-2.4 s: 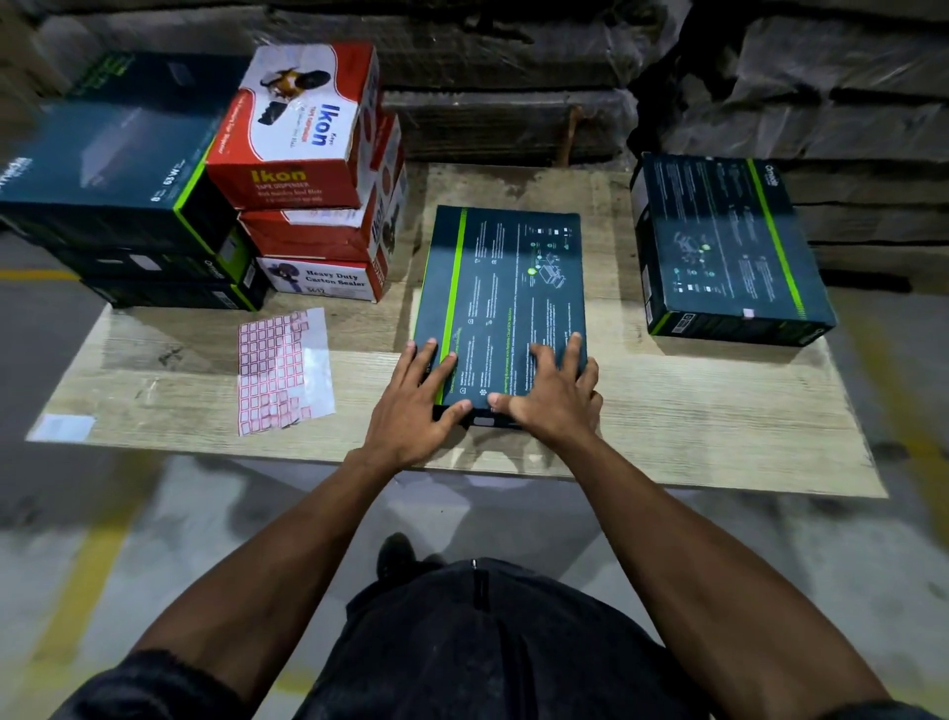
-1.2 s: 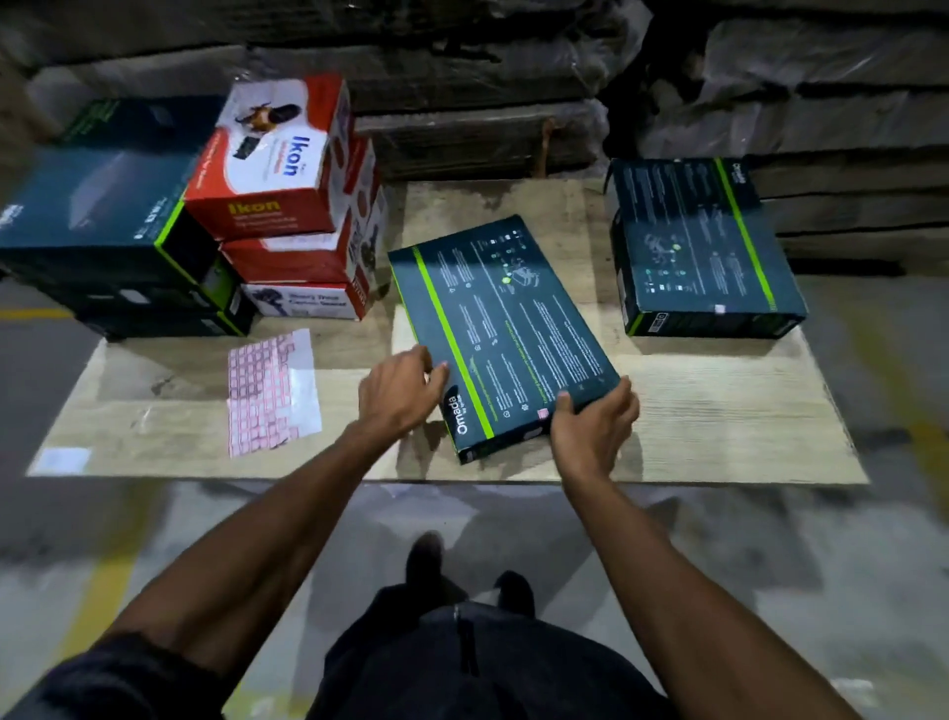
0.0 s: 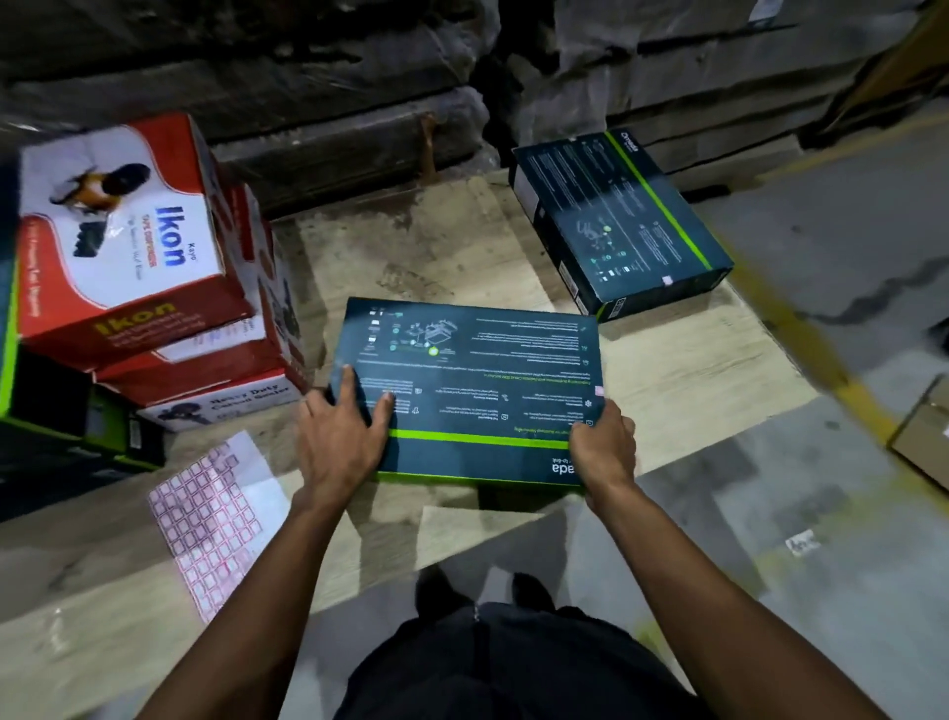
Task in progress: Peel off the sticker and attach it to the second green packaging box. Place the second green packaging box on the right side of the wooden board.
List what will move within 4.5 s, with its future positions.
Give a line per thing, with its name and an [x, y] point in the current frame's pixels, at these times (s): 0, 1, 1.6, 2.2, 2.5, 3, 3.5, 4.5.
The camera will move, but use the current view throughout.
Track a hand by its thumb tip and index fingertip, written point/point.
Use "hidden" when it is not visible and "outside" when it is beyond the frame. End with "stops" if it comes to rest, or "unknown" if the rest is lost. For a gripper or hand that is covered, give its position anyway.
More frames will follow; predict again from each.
dark green Omada box with lime stripe: [472, 390] [489, 402] [459, 398] [452, 350] stops
left hand: [384, 394]/[343, 365] [397, 424]/[355, 392] [455, 531]/[393, 491] [468, 473]/[404, 449] [433, 493]/[395, 460] [271, 626]/[249, 606] [215, 596]/[198, 562] [222, 597]/[203, 565]
right hand: [586, 425]/[594, 402] [532, 452]/[594, 415] [526, 365]/[533, 341] [515, 453]/[505, 384] [507, 460]/[494, 409] [366, 563]/[350, 542] [246, 554]/[249, 540] [258, 553]/[261, 559]

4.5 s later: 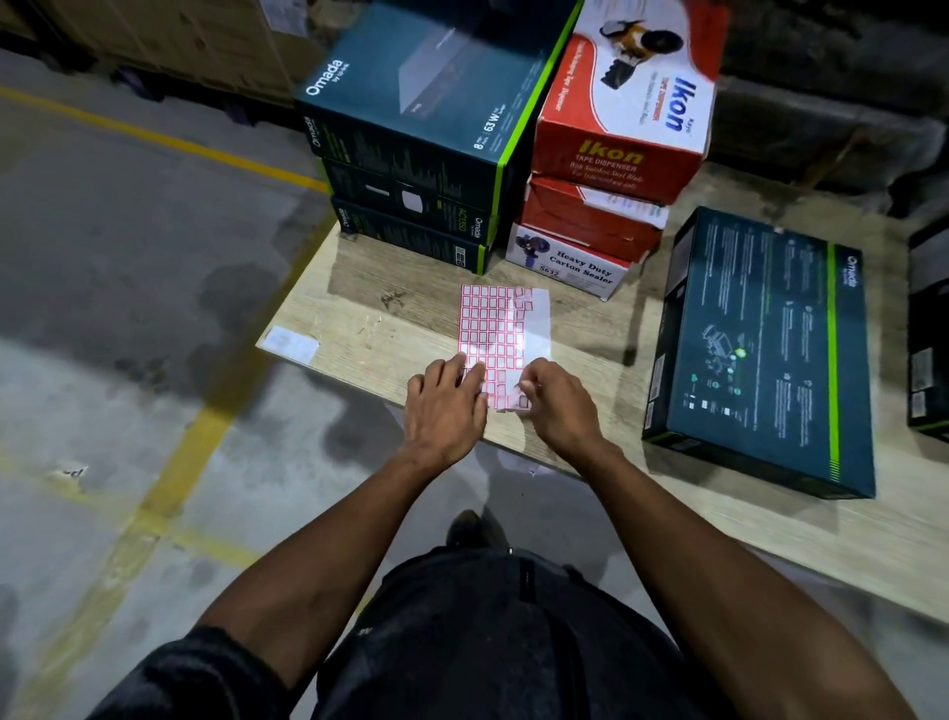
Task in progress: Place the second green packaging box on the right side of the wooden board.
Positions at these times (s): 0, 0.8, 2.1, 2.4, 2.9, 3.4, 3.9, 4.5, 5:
small pink sticker: [520, 386] [766, 444] [777, 479] stops
left hand: [482, 392]/[477, 362] [586, 404]/[583, 368] [761, 454]/[742, 414] [799, 464]/[772, 415] [793, 463]/[768, 415] [811, 472]/[771, 418] [790, 461]/[772, 417] stops
right hand: [525, 383]/[525, 388] [770, 444]/[771, 432] [759, 491]/[777, 471] [762, 491]/[779, 471] [767, 487]/[774, 466] [768, 484]/[774, 466] [780, 478]/[770, 464] [777, 478]/[770, 471] [774, 471]/[777, 471]

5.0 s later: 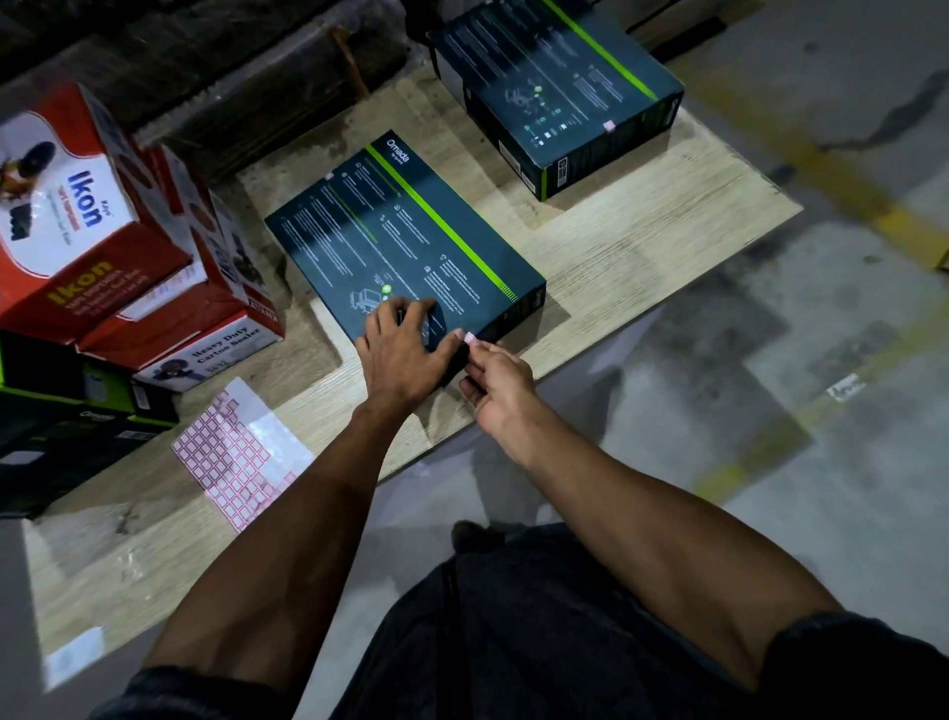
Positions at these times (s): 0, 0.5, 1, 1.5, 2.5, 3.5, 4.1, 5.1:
left hand: [458, 327]/[431, 303] [461, 328]/[431, 306] [464, 323]/[433, 305] [462, 323]/[432, 305] [437, 348]/[419, 316] [430, 364]/[387, 332] [436, 367]/[401, 330] [437, 367]/[401, 332]
right hand: [463, 341]/[461, 340] [464, 344]/[459, 341] [464, 344]/[461, 341] [470, 341]/[459, 340] [496, 341]/[513, 332] [470, 339]/[498, 271] [465, 340]/[466, 269] [465, 336]/[465, 273]

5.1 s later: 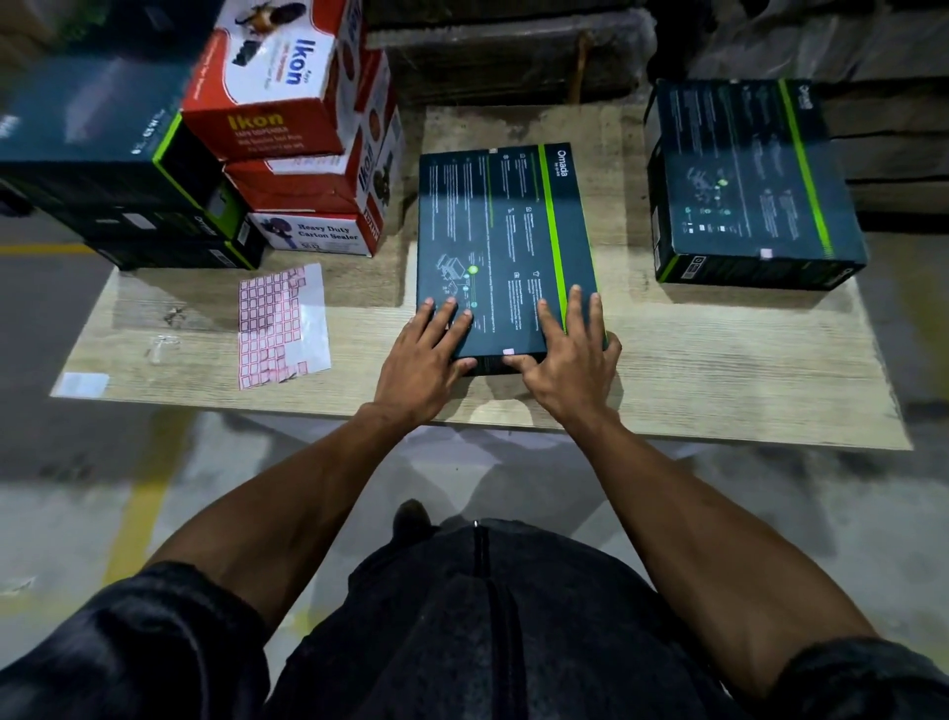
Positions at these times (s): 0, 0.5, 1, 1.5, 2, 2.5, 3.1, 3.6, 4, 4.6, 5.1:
dark green Omada box with lime stripe: [504, 249] [504, 249] [504, 249] [504, 249] [504, 249] [504, 249] [504, 249] [504, 249] [504, 249] [490, 272] [481, 259]
small pink sticker: [509, 352] [509, 352] [509, 352] [509, 352] [509, 352] [509, 352] [509, 352] [509, 352] [509, 352] [488, 378] [470, 355]
left hand: [469, 361]/[460, 312] [471, 357]/[462, 308] [472, 356]/[463, 308] [471, 358]/[463, 310] [473, 357]/[461, 311] [473, 355]/[464, 306] [471, 355]/[462, 307] [470, 355]/[462, 305] [467, 382]/[456, 330] [455, 288]/[422, 254] [451, 287]/[414, 238]
right hand: [509, 351]/[545, 300] [503, 340]/[552, 278] [504, 341]/[551, 281] [499, 344]/[550, 282] [502, 345]/[550, 283] [510, 363]/[555, 291] [503, 355]/[555, 293] [504, 351]/[551, 294] [496, 380]/[550, 316] [520, 293]/[589, 255] [509, 292]/[569, 249]

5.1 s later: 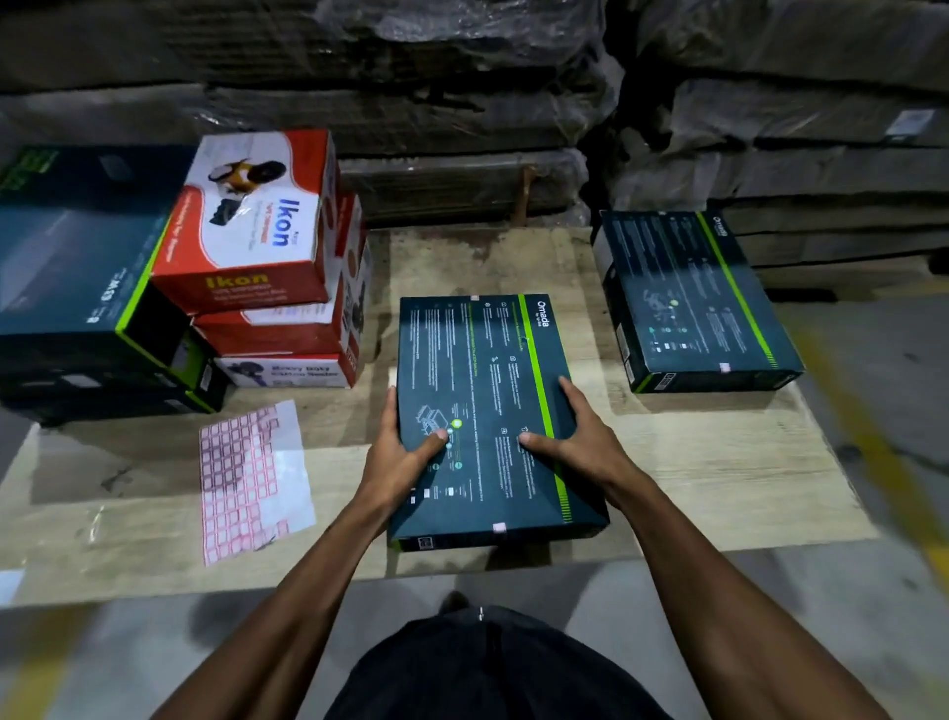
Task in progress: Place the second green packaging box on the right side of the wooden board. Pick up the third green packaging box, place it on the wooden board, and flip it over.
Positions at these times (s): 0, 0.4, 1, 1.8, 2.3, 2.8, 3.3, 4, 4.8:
dark green Omada box with lime stripe: [488, 411] [512, 364] [729, 247] [740, 251] [725, 257] [720, 259] [718, 268] stops
small pink sticker: [500, 527] [509, 485] [749, 365] [792, 324] [766, 334] [751, 339] stops
dark green Omada PoE switch box: [74, 249] [74, 249] [74, 249] [74, 249] [74, 249] [74, 249] [74, 249] [74, 249] outside
left hand: [451, 431]/[405, 380] [469, 391]/[428, 330] [676, 279]/[630, 206] [700, 269]/[648, 233] [693, 277]/[640, 239] [705, 273]/[642, 241] [560, 385]/[531, 362] [105, 454]/[53, 427] outside
right hand: [515, 437]/[557, 378] [539, 400]/[589, 340] [735, 300]/[795, 239] [773, 266]/[766, 235] [764, 268]/[756, 242] [748, 274]/[759, 244] [617, 362]/[601, 335] [220, 428]/[222, 373] [39, 340]/[85, 301]

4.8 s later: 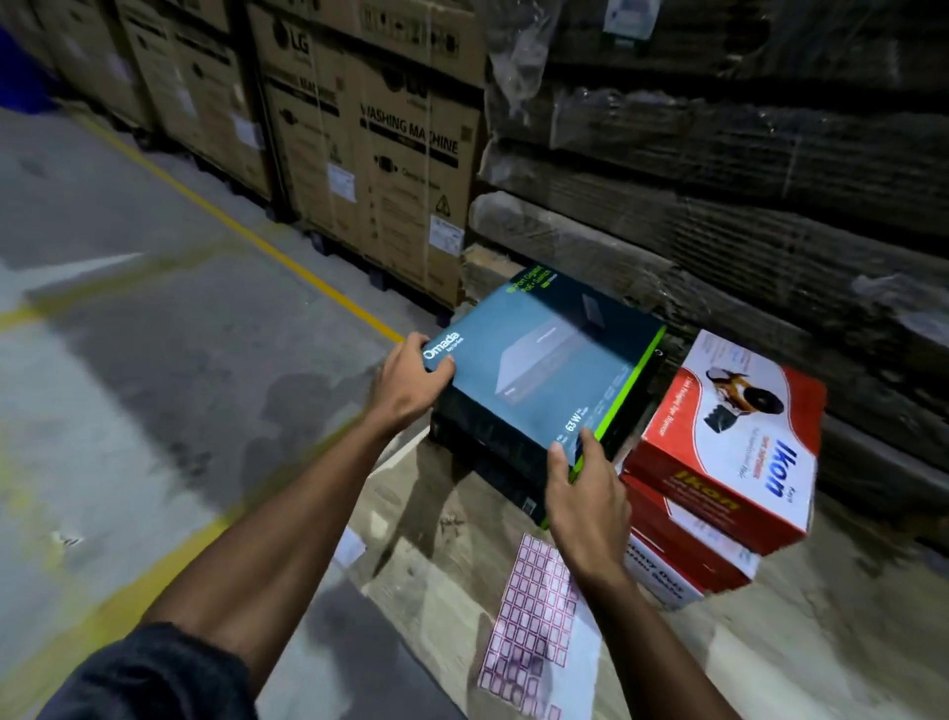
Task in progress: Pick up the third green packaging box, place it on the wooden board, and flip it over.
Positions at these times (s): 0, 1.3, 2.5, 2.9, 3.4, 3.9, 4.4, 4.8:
dark green Omada PoE switch box: [541, 364] [522, 332] outside outside outside outside outside outside
left hand: [451, 357]/[431, 350] [478, 306]/[461, 281] outside outside outside/[777, 690] outside/[862, 711] outside/[881, 675] outside/[876, 652]
right hand: [558, 443]/[586, 423] [572, 355]/[637, 321] outside outside outside outside outside outside

